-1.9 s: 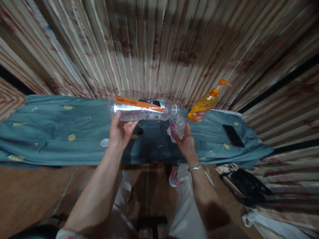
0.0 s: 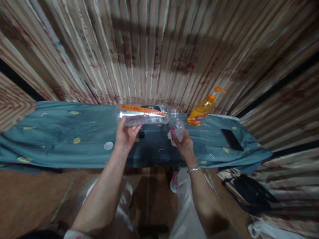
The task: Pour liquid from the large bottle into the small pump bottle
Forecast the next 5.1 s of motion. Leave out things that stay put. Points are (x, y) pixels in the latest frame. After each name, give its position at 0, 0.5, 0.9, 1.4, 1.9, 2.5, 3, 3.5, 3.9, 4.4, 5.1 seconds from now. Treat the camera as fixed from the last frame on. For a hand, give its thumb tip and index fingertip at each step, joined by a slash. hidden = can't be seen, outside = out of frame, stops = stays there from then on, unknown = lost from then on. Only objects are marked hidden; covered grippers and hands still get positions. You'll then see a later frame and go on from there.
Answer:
left hand: (126, 114)/(129, 114) (126, 114)/(130, 113) (126, 114)/(129, 113) (127, 114)/(129, 112) (129, 116)/(130, 115) stops

